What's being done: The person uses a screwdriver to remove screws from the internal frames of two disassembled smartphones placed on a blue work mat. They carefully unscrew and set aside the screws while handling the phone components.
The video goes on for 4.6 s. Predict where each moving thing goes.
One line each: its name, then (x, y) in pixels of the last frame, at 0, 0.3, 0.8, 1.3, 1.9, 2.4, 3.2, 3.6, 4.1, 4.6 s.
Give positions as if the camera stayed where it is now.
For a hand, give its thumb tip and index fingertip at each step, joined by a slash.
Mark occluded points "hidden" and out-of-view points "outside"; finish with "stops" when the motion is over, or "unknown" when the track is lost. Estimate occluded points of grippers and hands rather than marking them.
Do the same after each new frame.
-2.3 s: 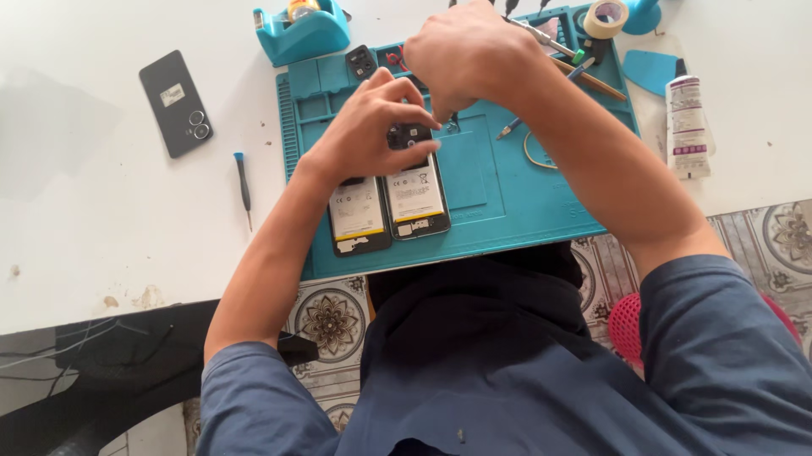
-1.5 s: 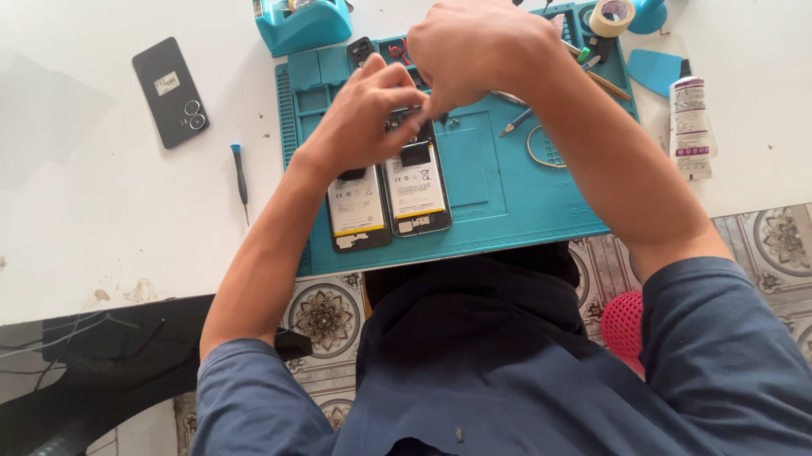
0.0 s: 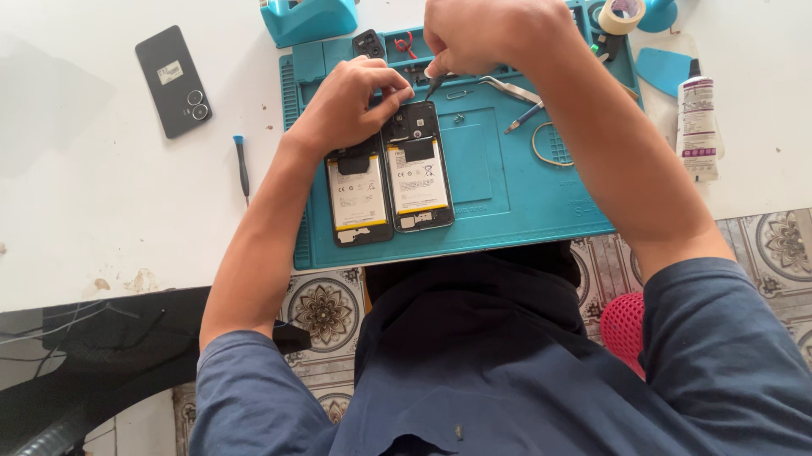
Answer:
black precision screwdriver: (435, 84) (435, 84) (436, 82) (435, 81) (436, 81) (437, 82) (433, 82) (432, 84) (420, 91) hidden
left hand: (411, 95)/(410, 92) (411, 96)/(413, 91) (409, 97)/(410, 92) (410, 96)/(411, 92) (411, 97)/(415, 92) (409, 111)/(422, 104) (407, 111)/(421, 103) (406, 112)/(420, 105) (405, 106)/(415, 100) (406, 102)/(412, 97)
right hand: (433, 78)/(452, 60) (434, 76)/(454, 58) (434, 75)/(456, 58) (434, 72)/(452, 54) (435, 74)/(455, 57) (435, 75)/(455, 56) (430, 76)/(451, 55) (429, 77)/(450, 56) (424, 93)/(425, 67) (419, 99)/(427, 71)

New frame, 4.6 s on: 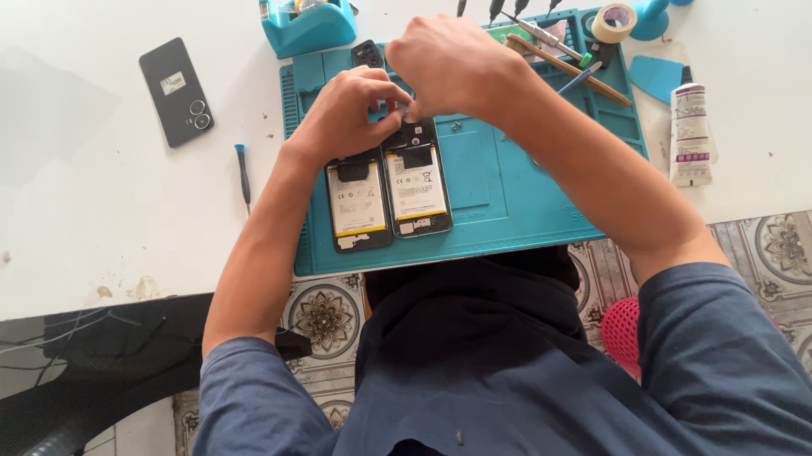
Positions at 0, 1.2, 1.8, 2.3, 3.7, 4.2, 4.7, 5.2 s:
black precision screwdriver: hidden hidden hidden hidden (421, 80) (479, 45) (477, 55) (470, 58)
left hand: (404, 111)/(411, 106) (408, 116)/(411, 104) (401, 119)/(409, 105) (397, 121)/(409, 111) (428, 117)/(429, 107) (462, 193)/(456, 126) (457, 183)/(446, 145) (460, 187)/(455, 140)
right hand: (418, 108)/(424, 80) (415, 103)/(409, 96) (409, 110)/(420, 94) (422, 105)/(418, 103) (431, 72)/(428, 65) (484, 42)/(486, 27) (498, 51)/(481, 40) (491, 55)/(476, 42)

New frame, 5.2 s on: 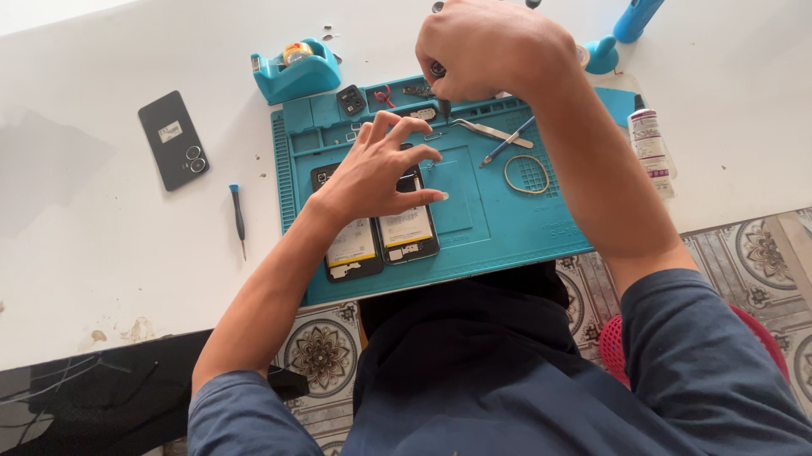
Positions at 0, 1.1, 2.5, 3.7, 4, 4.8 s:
black precision screwdriver: (441, 91) (432, 83) (436, 65) (437, 76) (428, 66) (389, 99)
left hand: (442, 208)/(435, 165) (426, 192)/(416, 156) (424, 179)/(418, 153) (420, 172)/(417, 148) (394, 140)/(398, 124) (337, 124)/(367, 122)
right hand: (459, 87)/(446, 77) (437, 74)/(446, 59) (434, 92)/(429, 37) (429, 101)/(436, 47) (424, 90)/(431, 34) (383, 109)/(392, 61)

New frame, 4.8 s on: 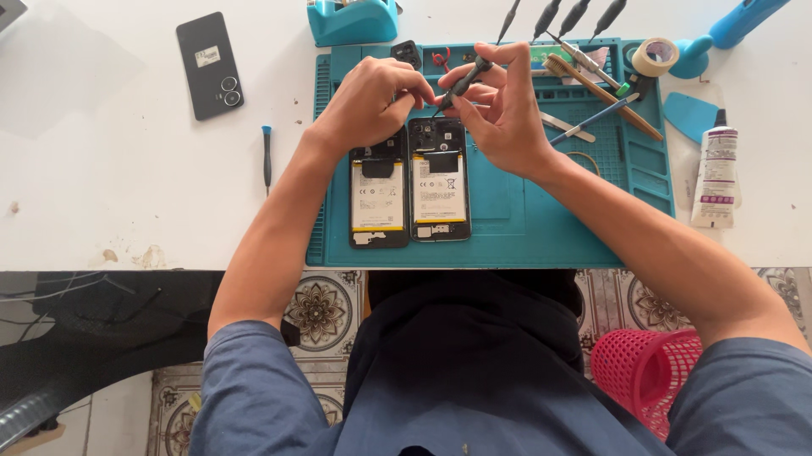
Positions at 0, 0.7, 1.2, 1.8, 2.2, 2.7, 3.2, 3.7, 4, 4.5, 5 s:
black precision screwdriver: (462, 85) (446, 92) (429, 87) (436, 88) (436, 90) hidden hidden hidden hidden hidden (460, 66)
left hand: (398, 99)/(429, 103) (405, 100)/(431, 99) (412, 89)/(421, 90) (414, 93)/(431, 91) (408, 70)/(433, 55) (506, 159)/(508, 67) (494, 162)/(494, 86) (505, 147)/(488, 83) (503, 181)/(502, 135) (478, 155)/(474, 117) (444, 108)/(444, 81)
right hand: (451, 94)/(476, 46) (444, 101)/(444, 56) (426, 112)/(420, 60) (441, 109)/(436, 69) (437, 107)/(428, 59) (420, 117)/(415, 65) (415, 123)/(411, 92) (414, 122)/(416, 63) (419, 121)/(411, 86) (431, 140)/(423, 109) (452, 85)/(468, 31)

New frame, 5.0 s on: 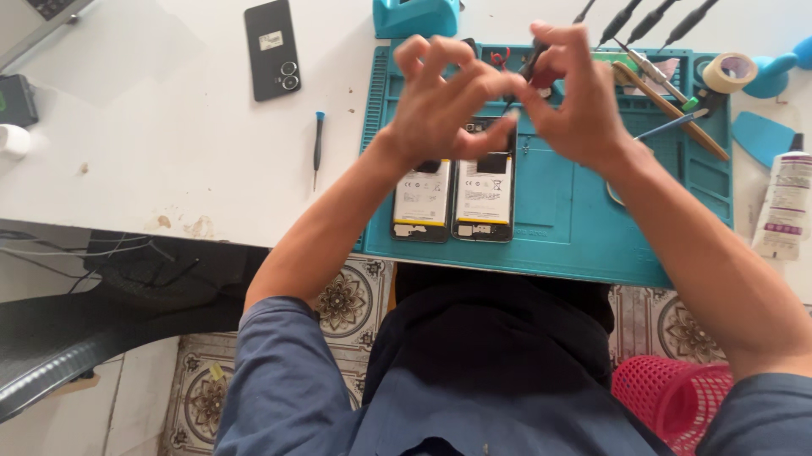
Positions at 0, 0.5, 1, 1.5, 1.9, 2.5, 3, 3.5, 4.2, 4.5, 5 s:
black precision screwdriver: (527, 70) (574, 43) (552, 65) (551, 68) (559, 64) (564, 50) (548, 70) (546, 75) (577, 38) (573, 45) (567, 48)
left hand: (507, 111)/(512, 84) (496, 84)/(494, 85) (511, 89)/(498, 90) (511, 96)/(501, 96) (513, 97)/(502, 97) (509, 94)/(501, 93) (510, 97)/(501, 95) (513, 104)/(504, 98) (521, 112)/(515, 85) (522, 114)/(519, 92) (521, 109)/(513, 99)
right hand: (514, 88)/(540, 36) (558, 64)/(579, 55) (541, 84)/(551, 19) (543, 87)/(546, 25) (550, 80)/(558, 16) (551, 70)/(568, 7) (538, 92)/(546, 26) (538, 92)/(543, 30) (568, 48)/outside (561, 56)/(609, 2) (555, 61)/(597, 4)

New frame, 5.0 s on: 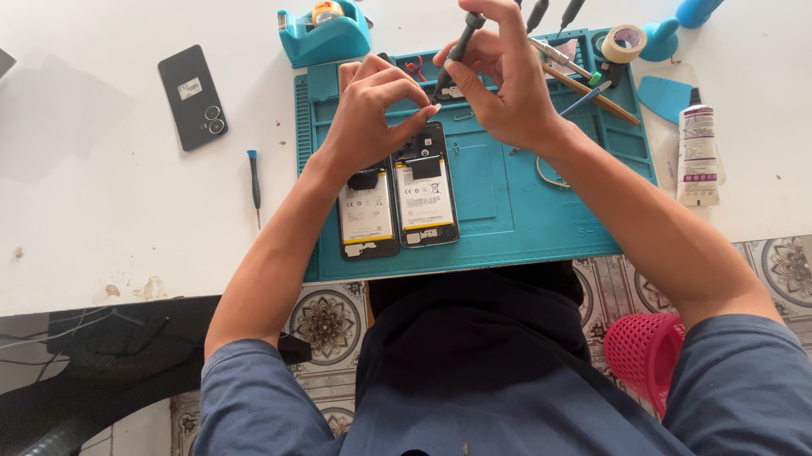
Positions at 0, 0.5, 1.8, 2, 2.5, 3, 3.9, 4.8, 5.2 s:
black precision screwdriver: (455, 56) (453, 60) (441, 87) (432, 120) (476, 202) (484, 214) (462, 230) (455, 214) (459, 213)
left hand: (435, 116)/(426, 107) (439, 119)/(425, 112) (420, 101)/(416, 100) (422, 110)/(417, 105) (428, 126)/(422, 118) stops
right hand: (450, 69)/(468, 15) (449, 73)/(462, 20) (439, 103)/(443, 51) (431, 143)/(428, 97) (475, 205)/(498, 171) (482, 223)/(506, 197) (444, 241)/(463, 209) (438, 250)/(451, 206) (459, 238)/(468, 210)

